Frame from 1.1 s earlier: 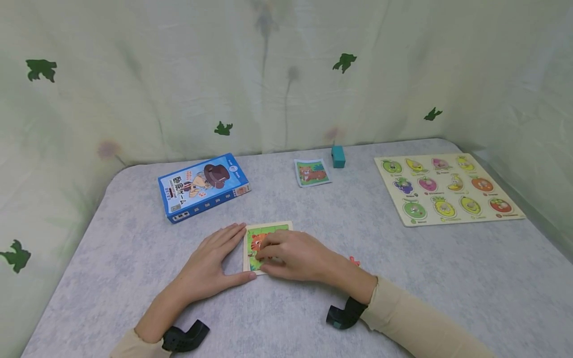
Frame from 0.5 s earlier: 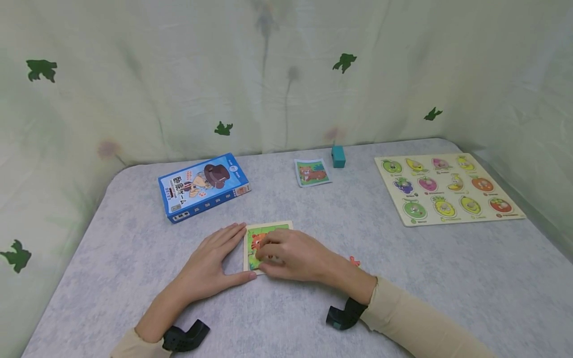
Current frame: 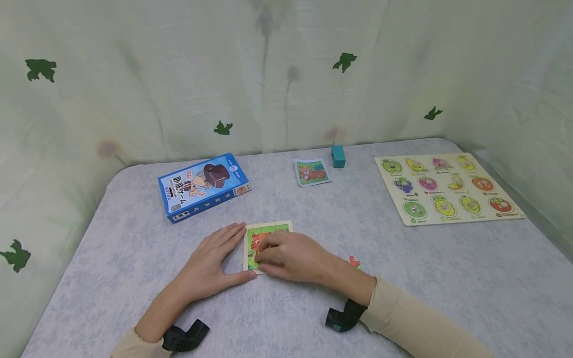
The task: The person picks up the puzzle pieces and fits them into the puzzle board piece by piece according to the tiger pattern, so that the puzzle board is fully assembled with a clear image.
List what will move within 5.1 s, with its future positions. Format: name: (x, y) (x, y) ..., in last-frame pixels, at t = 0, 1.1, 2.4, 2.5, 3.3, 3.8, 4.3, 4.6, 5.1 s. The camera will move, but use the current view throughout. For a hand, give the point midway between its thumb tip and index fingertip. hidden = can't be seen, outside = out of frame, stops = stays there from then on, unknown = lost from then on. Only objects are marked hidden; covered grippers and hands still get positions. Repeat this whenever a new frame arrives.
green edge puzzle piece with tiger paw: hidden hidden (328, 268) (328, 268) (328, 268) (327, 267) (325, 265) (322, 263) (312, 258)
right hand: (249, 266) (258, 257) (303, 254) (307, 256) (319, 268) (320, 268) (319, 266) (315, 264) (304, 259)

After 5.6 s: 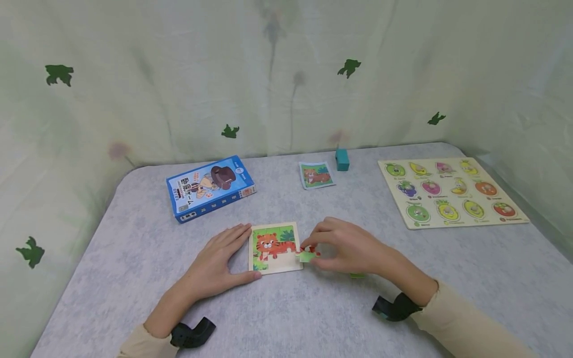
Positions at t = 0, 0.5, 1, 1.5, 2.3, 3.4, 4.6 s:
green edge puzzle piece with tiger paw: (306, 256) (296, 256) (288, 257) (281, 260) (277, 262) stops
right hand: (299, 256) (288, 257) (279, 259) (273, 260) (268, 264) (269, 266) (313, 256)

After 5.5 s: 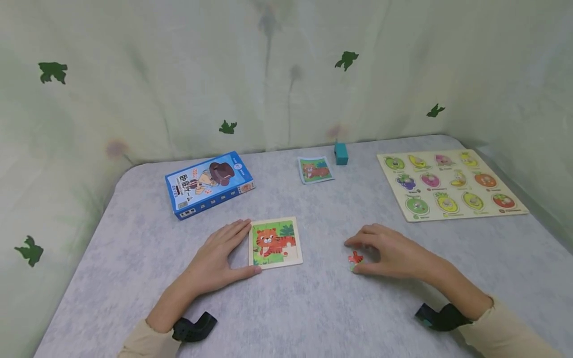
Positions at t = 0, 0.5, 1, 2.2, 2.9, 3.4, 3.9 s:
corner puzzle piece with orange tiger leg: (356, 261) (356, 260) (357, 259) (325, 245) (301, 246) (292, 252) (290, 254)
right hand: (340, 259) (341, 264) (345, 262) (316, 248) (291, 249) (283, 256) (280, 257)

